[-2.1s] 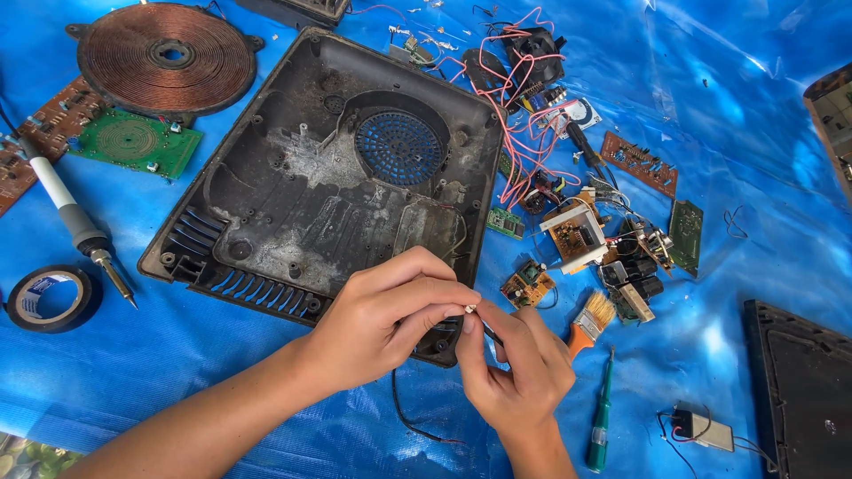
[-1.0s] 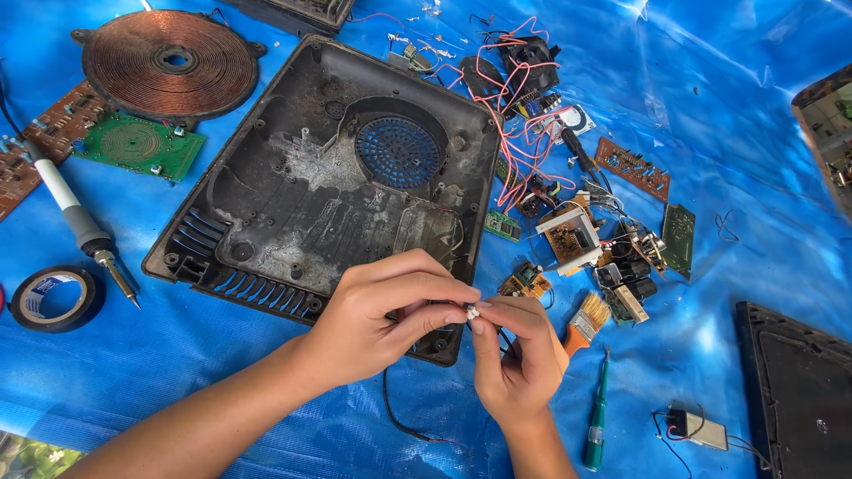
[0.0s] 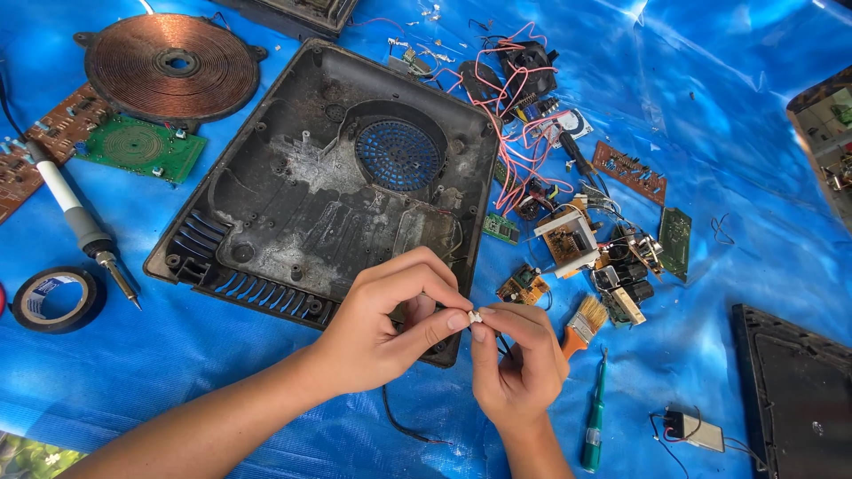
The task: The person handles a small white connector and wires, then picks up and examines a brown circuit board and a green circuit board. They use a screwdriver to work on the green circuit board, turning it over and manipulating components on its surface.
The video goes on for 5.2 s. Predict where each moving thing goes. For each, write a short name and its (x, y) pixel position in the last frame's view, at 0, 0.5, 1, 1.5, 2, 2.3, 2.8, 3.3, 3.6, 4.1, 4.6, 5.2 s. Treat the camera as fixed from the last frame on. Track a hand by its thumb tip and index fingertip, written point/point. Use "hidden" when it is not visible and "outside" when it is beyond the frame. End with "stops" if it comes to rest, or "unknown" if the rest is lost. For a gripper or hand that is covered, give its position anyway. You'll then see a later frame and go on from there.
thin black and red wires with white connector: (503, 343) (507, 344) (508, 344) (486, 332) (487, 336) (489, 337) (486, 341) (480, 336) (478, 336) stops
left hand: (467, 317)/(470, 313) (462, 303)/(457, 313) (461, 309)/(456, 317) (465, 322)/(462, 321) (465, 340)/(461, 318) (458, 327)/(465, 316) (457, 325)/(470, 315) (459, 321)/(469, 313) (458, 324)/(463, 319) (456, 324)/(456, 317) stops
right hand: (478, 327)/(487, 316) (478, 322)/(485, 315) (485, 320)/(484, 310) (465, 334)/(473, 317) (475, 339)/(477, 321) (475, 338)/(479, 320) (472, 342)/(481, 326) (472, 338)/(479, 324) (470, 339)/(478, 327) (470, 336)/(471, 324) stops

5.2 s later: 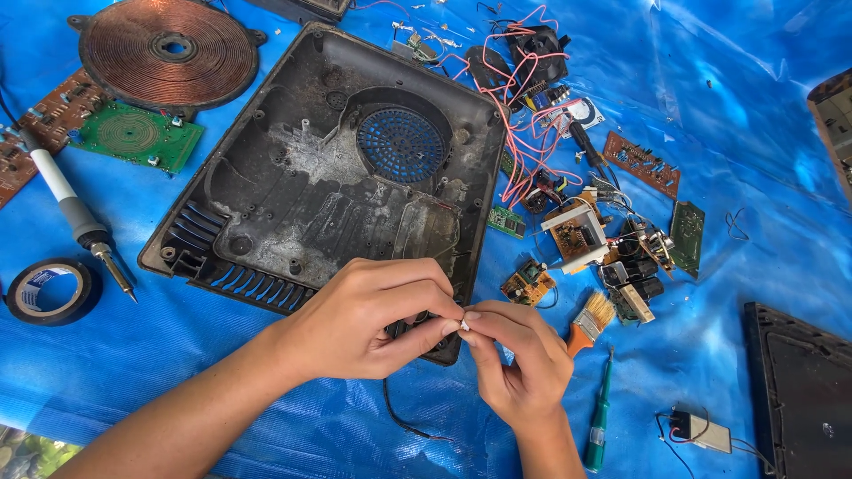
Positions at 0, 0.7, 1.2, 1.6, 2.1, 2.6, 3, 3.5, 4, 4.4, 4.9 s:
thin black and red wires with white connector: (477, 331) (508, 334) (511, 333) (499, 341) (491, 335) (486, 328) (491, 318) stops
left hand: (453, 320)/(457, 317) (457, 316)/(462, 309) (454, 312)/(460, 310) (458, 314)/(456, 313) (460, 315)/(471, 301) (457, 311)/(468, 306) (457, 302)/(470, 290) stops
right hand: (468, 332)/(471, 319) (468, 329)/(477, 313) (482, 322)/(480, 309) (474, 321)/(468, 313) (472, 321)/(469, 316) (467, 317)/(468, 313) (471, 311)/(472, 301) (469, 309)/(467, 304) (469, 312)/(467, 302) (470, 311)/(468, 304) (472, 305)/(469, 300)

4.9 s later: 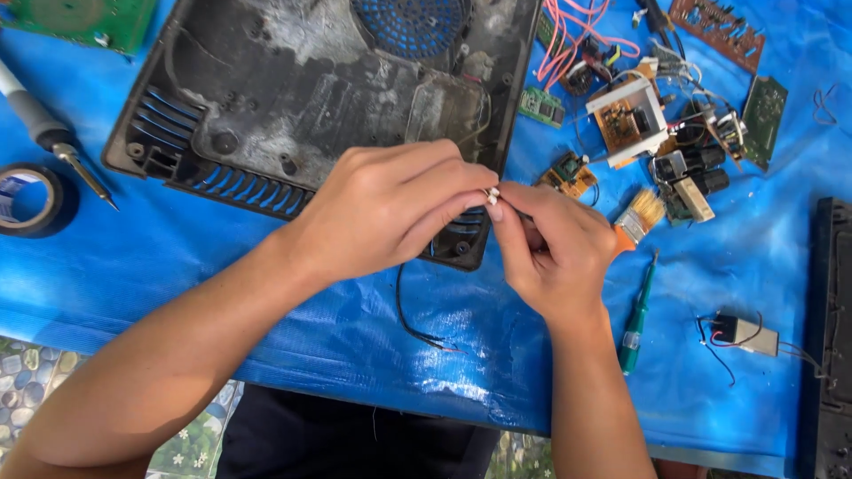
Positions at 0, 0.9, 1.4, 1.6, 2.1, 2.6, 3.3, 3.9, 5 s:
long black cable with white connector: (398, 287) (400, 285) (412, 270) (412, 270) (424, 273) hidden hidden outside hidden
thin black and red wires with white connector: (518, 212) (514, 212) (515, 177) (571, 192) (533, 167) (519, 182) outside outside hidden
left hand: (475, 193)/(491, 184) (476, 192)/(490, 179) (452, 141)/(453, 132) (423, 126)/(413, 134) (449, 186)/(449, 169) (477, 313)/(517, 155) (528, 252)/(545, 168) (542, 308)/(583, 288) (566, 286)/(592, 276)
right hand: (498, 200)/(494, 195) (491, 200)/(494, 191) (529, 186)/(516, 186) (614, 172)/(585, 194) (545, 182)/(514, 161) (468, 225)/(473, 212) outside outside outside

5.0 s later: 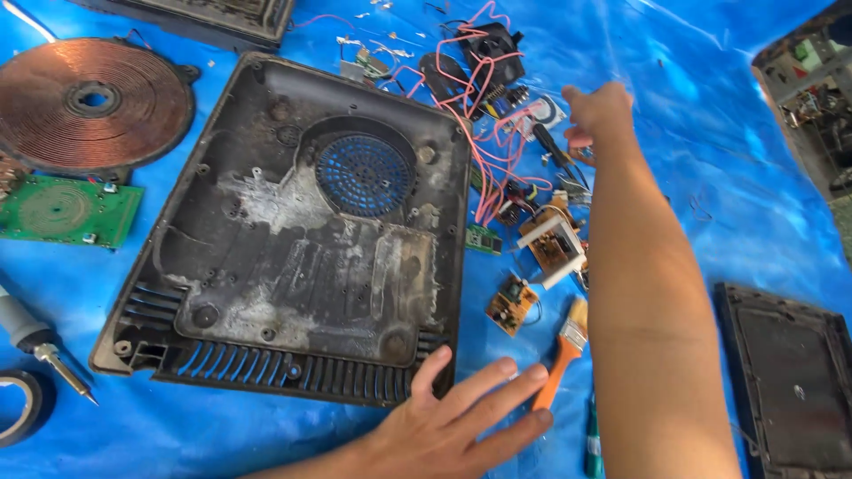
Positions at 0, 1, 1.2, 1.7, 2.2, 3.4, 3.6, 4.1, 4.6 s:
brown circuit board with blue capacitors: (582, 154) (582, 154) (582, 154) (596, 146) (590, 151) (559, 432) (525, 385) (494, 322) (484, 314)
left hand: (527, 425)/(545, 417) (532, 448)/(548, 404) (534, 441)/(547, 407) (537, 426)/(541, 412) (530, 418)/(536, 407) (462, 426)/(461, 296) (443, 341)/(467, 332) (395, 306)/(424, 283) (409, 319)/(401, 300)
right hand: (565, 84)/(574, 120) (562, 118)/(565, 118) (548, 134)/(553, 122) (574, 156)/(614, 122) (575, 161)/(603, 133) (491, 379)/(552, 311) (456, 361)/(550, 309) (537, 307)/(500, 334) (506, 332)/(490, 318)

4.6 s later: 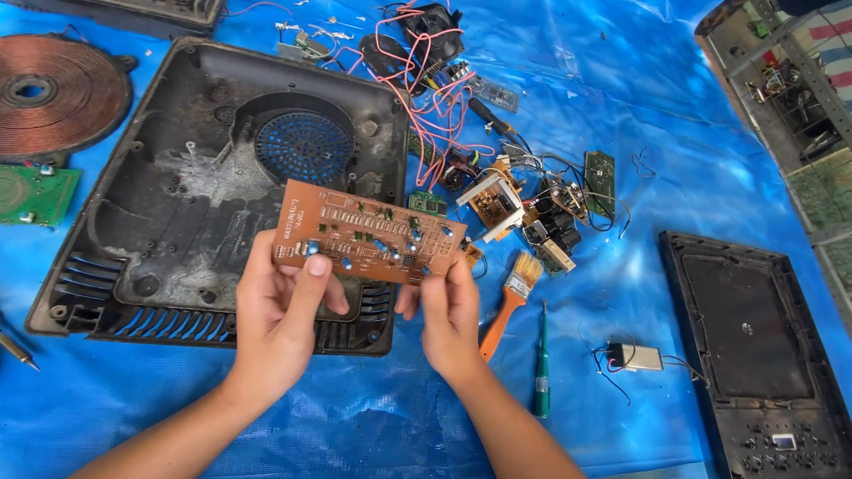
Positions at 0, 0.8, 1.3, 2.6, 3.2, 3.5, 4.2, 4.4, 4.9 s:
brown circuit board with blue capacitors: (370, 236) (357, 246) (353, 251) (343, 294) (355, 282) (357, 276) (344, 293) (301, 264) (301, 264)
square green circuit board: (29, 194) (29, 194) (29, 194) (29, 194) (29, 194) (45, 200) (203, 226) (346, 273) (358, 263)
left hand: (319, 260)/(317, 247) (305, 269)/(322, 255) (306, 272)/(326, 254) (278, 318)/(300, 229) (40, 256)/(11, 137) (48, 250)/(65, 165) (162, 315)/(97, 155) (305, 343)/(287, 214) (331, 322)/(307, 219)
right hand: (430, 276)/(417, 266) (434, 278)/(421, 264) (441, 268)/(433, 261) (465, 281)/(453, 237) (439, 272)/(429, 275) (446, 265)/(437, 270) (432, 247)/(430, 271) (490, 272)/(492, 234) (392, 307)/(462, 221)

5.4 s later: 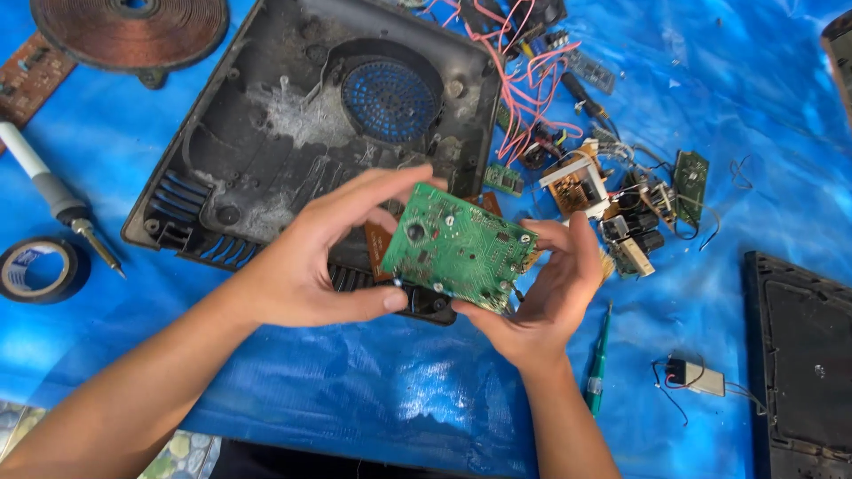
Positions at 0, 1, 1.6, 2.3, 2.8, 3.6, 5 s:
square green circuit board: (459, 247) (411, 245) (432, 261) (460, 257) (437, 286) (434, 294) (443, 289)
left hand: (407, 294)/(427, 168) (402, 233)/(386, 207) (421, 297)/(399, 217) (422, 275)/(418, 248) (385, 247)/(392, 246) (376, 268)/(380, 240) (380, 247)/(404, 243)
right hand: (462, 310)/(581, 219) (437, 281)/(485, 244) (485, 317)/(506, 216) (538, 255)/(487, 230) (498, 338)/(519, 217) (483, 342)/(533, 222) (484, 342)/(539, 220)

